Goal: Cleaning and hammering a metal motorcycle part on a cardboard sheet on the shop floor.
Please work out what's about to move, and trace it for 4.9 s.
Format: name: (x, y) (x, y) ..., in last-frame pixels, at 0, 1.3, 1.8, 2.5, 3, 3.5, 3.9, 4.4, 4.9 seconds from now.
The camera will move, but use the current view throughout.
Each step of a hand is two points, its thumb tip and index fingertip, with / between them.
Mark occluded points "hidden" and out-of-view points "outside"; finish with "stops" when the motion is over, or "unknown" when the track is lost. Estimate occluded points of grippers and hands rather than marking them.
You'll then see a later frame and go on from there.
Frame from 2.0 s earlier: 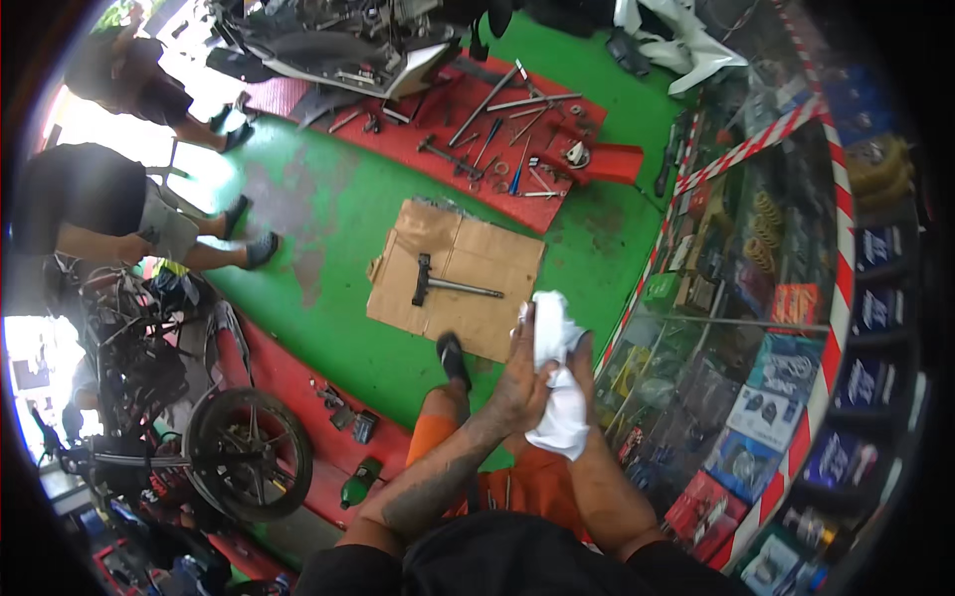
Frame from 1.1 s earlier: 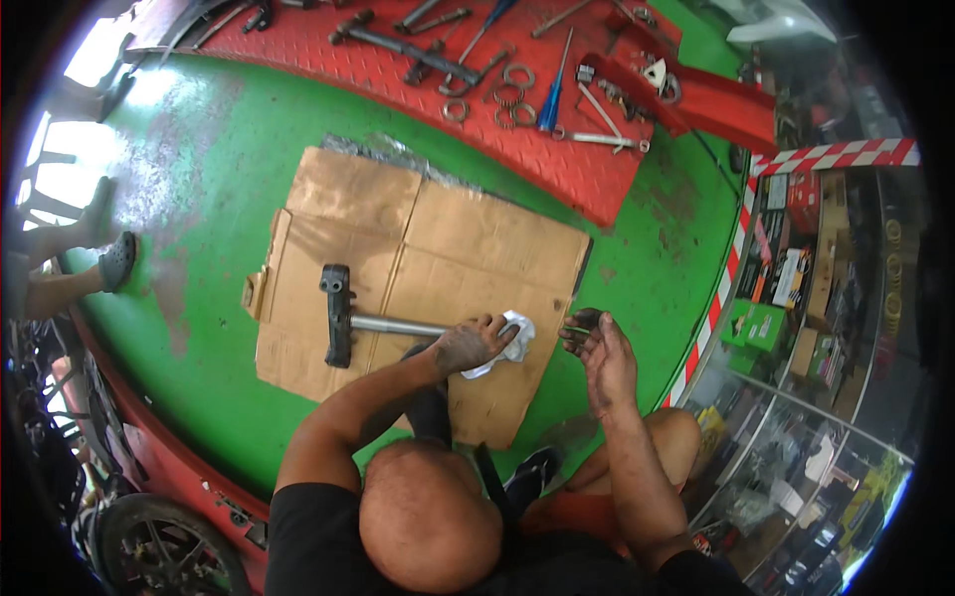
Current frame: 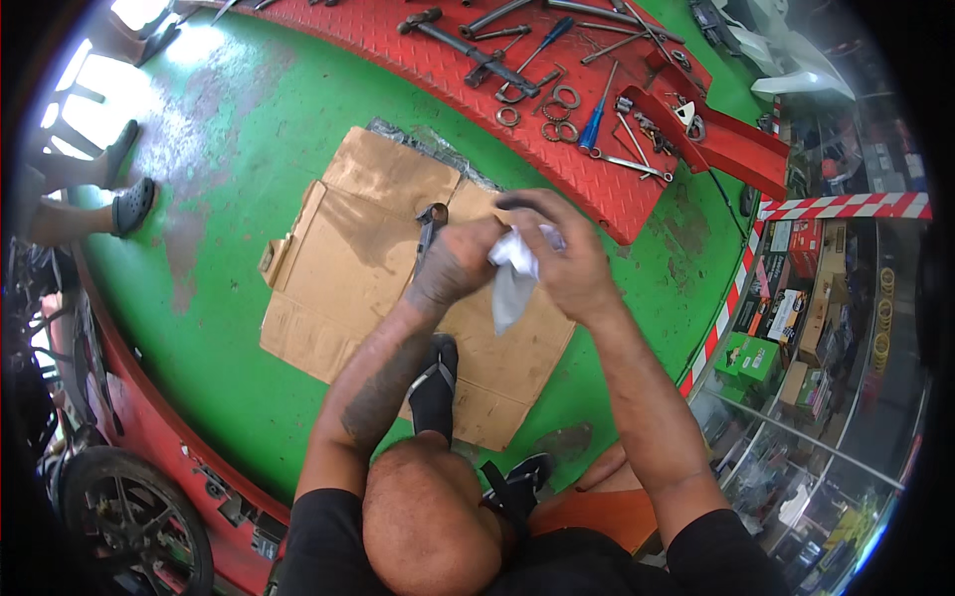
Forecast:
white cleaning rag: (515, 268) (436, 251) (395, 292) (427, 264) (377, 273) (435, 262) (403, 286) (397, 285) (392, 277)
metal steering stem with black yoke: (443, 232) (479, 271) (466, 269) (418, 274) (414, 270) (423, 286) (423, 229) (419, 229) (414, 234)
left hand: (496, 256)/(497, 243) (436, 282)/(433, 250) (404, 296)/(398, 283) (425, 279)/(435, 257) (394, 279)/(386, 253) (453, 279)/(454, 247) (401, 322)/(396, 292) (405, 313)/(401, 291) (386, 299)/(390, 271)
right hand: (512, 219)/(504, 207) (534, 225)/(518, 234) (514, 222)/(503, 233) (427, 236)/(432, 225) (363, 235)/(366, 232) (364, 245)/(357, 228) (378, 116)/(371, 120) (385, 120)/(376, 118) (376, 129)/(376, 129)

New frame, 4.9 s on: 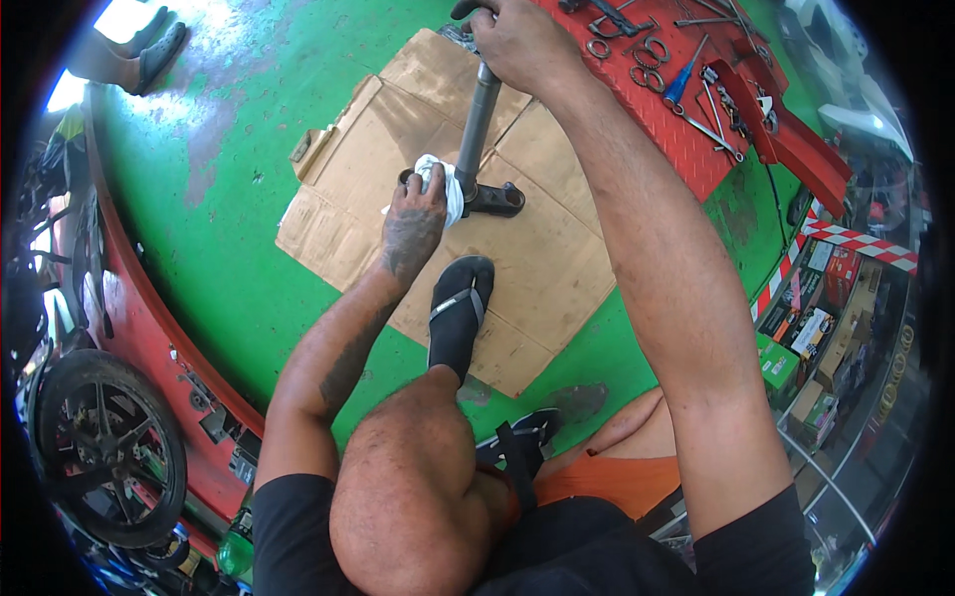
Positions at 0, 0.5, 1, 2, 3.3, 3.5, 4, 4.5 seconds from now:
white cleaning rag: (439, 186) (408, 163) (413, 168) (492, 211) (423, 222) (502, 211) (489, 254) (507, 188)
left hand: (428, 209)/(438, 180) (412, 196)/(412, 163) (406, 187)/(426, 168) (469, 238)/(495, 208) (408, 238)/(429, 211) (465, 236)/(478, 201) (482, 246)/(479, 240) (492, 215)/(497, 196)
right hand: (478, 7)/(472, 12) (465, 14)/(459, 16) (461, 36)/(450, 29) (457, 15)/(453, 19) (460, 17)/(458, 18) (461, 15)/(455, 18) (464, 21)/(456, 22) (460, 31)/(445, 26)

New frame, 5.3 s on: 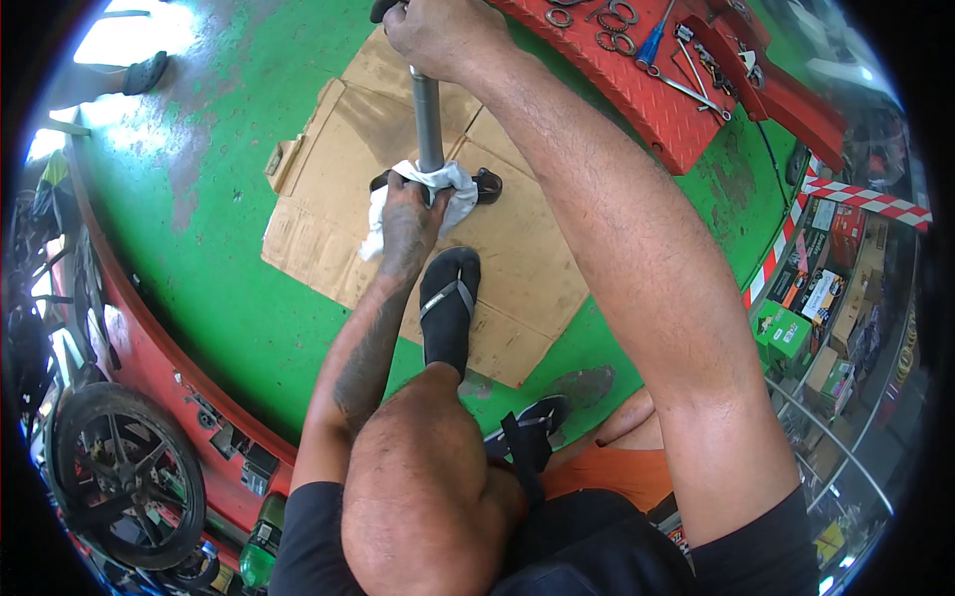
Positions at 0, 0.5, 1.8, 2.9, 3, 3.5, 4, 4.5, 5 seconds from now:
white cleaning rag: (430, 197) (417, 217) (394, 182) (405, 210) (389, 215) (398, 219) (407, 223) (457, 260) (406, 201)
metal steering stem with black yoke: (430, 137) (431, 146) (434, 170) (427, 152) (426, 153) (403, 173) (425, 157) (423, 147) (423, 165)
left hand: (450, 197)/(429, 178) (426, 203)/(424, 179) (394, 164)/(400, 141) (408, 222)/(404, 198) (373, 218)/(359, 194) (433, 163)/(436, 162) (392, 247)/(388, 236) (475, 298)/(478, 287) (421, 236)/(432, 214)
right hand: (393, 1)/(396, 2) (390, 12)/(387, 15) (382, 50)/(370, 43) (384, 13)/(391, 8) (385, 20)/(388, 20) (382, 118)/(372, 106) (387, 34)/(387, 36) (387, 7)/(395, 12) (376, 65)/(374, 60)

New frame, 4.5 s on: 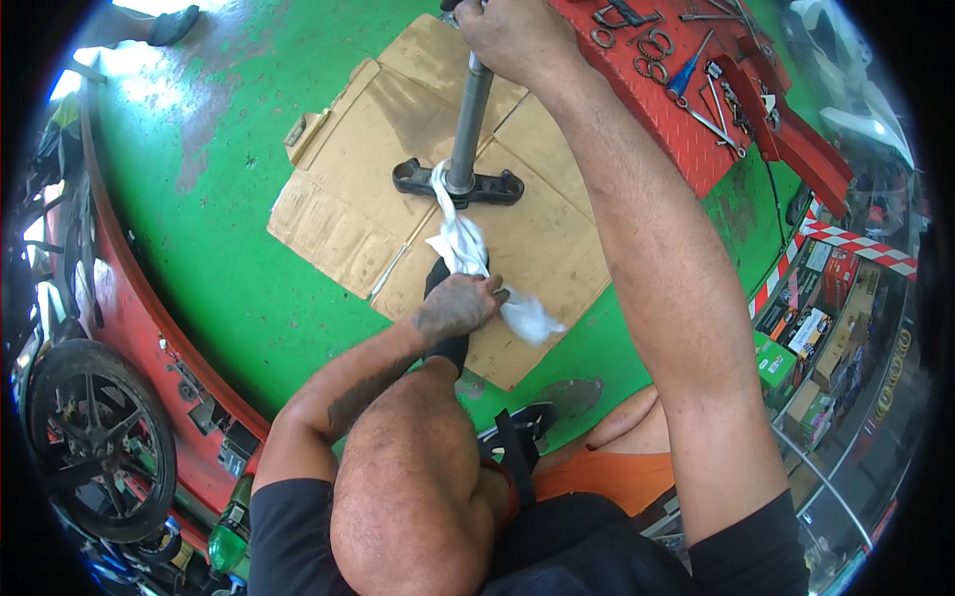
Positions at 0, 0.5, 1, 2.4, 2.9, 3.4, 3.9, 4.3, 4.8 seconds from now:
white cleaning rag: (470, 256) (427, 190) (338, 274) (448, 183) (554, 232) (541, 177) (509, 149) stops
metal steering stem with black yoke: (466, 139) (465, 155) (416, 186) (495, 189) (488, 160) (488, 160) (491, 185) (480, 205) (480, 205)
ball-peen hammer: hidden hidden hidden outside outside outside outside outside (331, 155)
left hand: (482, 296)/(486, 286) (436, 228)/(450, 208) (336, 301)/(332, 283) (443, 179)/(451, 167) (562, 261)/(575, 233) (532, 190)/(536, 176) (629, 2)/outside (426, 2)/outside (361, 81)/(362, 58)
right hand: outside/(465, 2) (445, 48)/(439, 43) (497, 59)/(430, 129) (551, 275)/(564, 226) (579, 226)/(553, 215) (572, 148)/(545, 145) (546, 214)/(558, 188) (637, 212)/(644, 210) (661, 111)/(687, 96)

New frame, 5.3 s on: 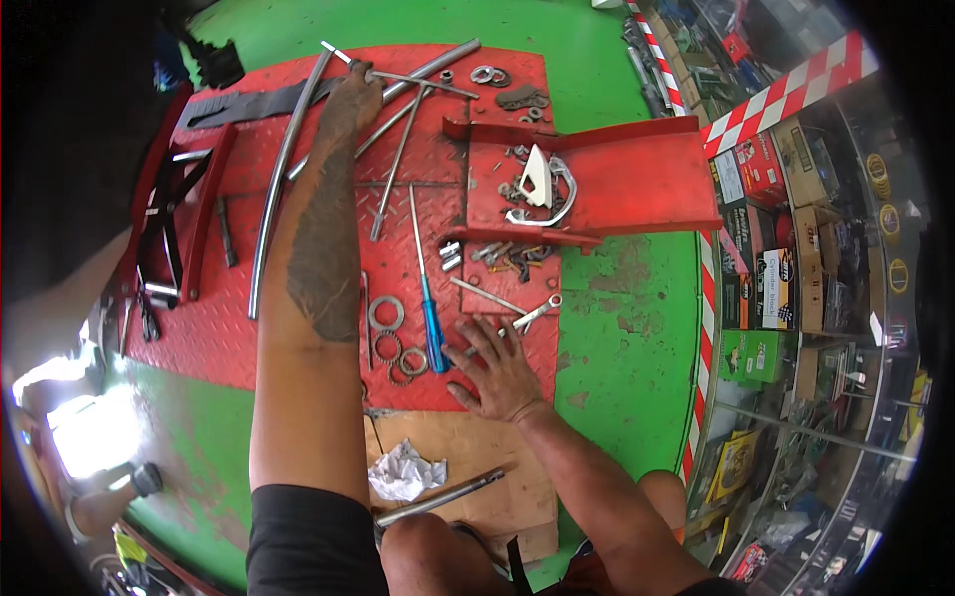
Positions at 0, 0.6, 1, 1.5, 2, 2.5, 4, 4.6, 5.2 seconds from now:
yellow-handled striking screwdriver: (363, 70) (361, 70) (356, 71) (290, 91) outside outside (331, 595) (338, 586) (346, 590)
left hand: (382, 82)/(369, 67) (353, 81)/(350, 84) (333, 90)/(355, 78) (272, 99)/(283, 77) outside outside (358, 548)/(344, 542) (357, 547)/(340, 544) (360, 544)/(344, 536)
right hand: (451, 387)/(447, 345) (451, 391)/(449, 352) (453, 389)/(451, 352) (451, 380)/(450, 342) (451, 359)/(452, 327) (406, 422)/(390, 397) outside/(330, 593) (338, 591)/(332, 580) (328, 585)/(340, 582)

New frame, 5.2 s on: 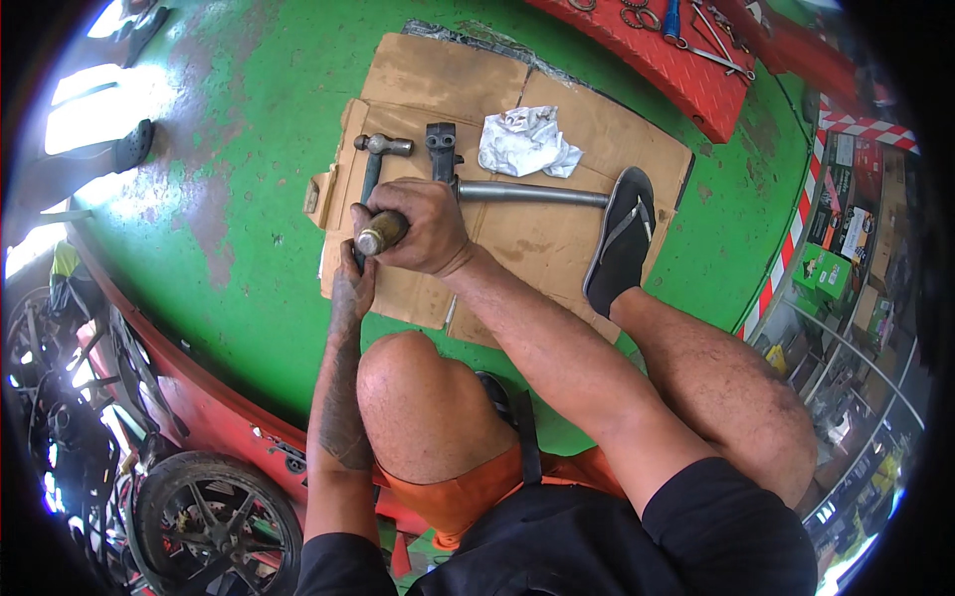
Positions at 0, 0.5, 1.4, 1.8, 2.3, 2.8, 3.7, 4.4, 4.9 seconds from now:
ball-peen hammer: (370, 179) (371, 174) (369, 173) (219, 383) (209, 414) (260, 303) (283, 332) (284, 331) (292, 337)
yellow-handled striking screwdriver: (386, 229) (377, 230) (369, 232) (348, 230) (368, 212) (362, 211) (362, 246) (356, 250) (360, 259)
left hand: (374, 256)/(358, 239) (371, 257)/(350, 225) (366, 257)/(348, 229) (273, 387)/(280, 372) (235, 444)/(272, 396) (269, 355)/(306, 343) (292, 366)/(319, 353) (295, 365)/(320, 353) (300, 374)/(327, 359)
right hand: (353, 219)/(379, 219) (349, 228)/(372, 219) (346, 236)/(367, 224) (331, 239)/(346, 223) (341, 216)/(367, 211) (339, 223)/(356, 206) (345, 249)/(358, 237) (345, 254)/(350, 238) (341, 258)/(360, 250)

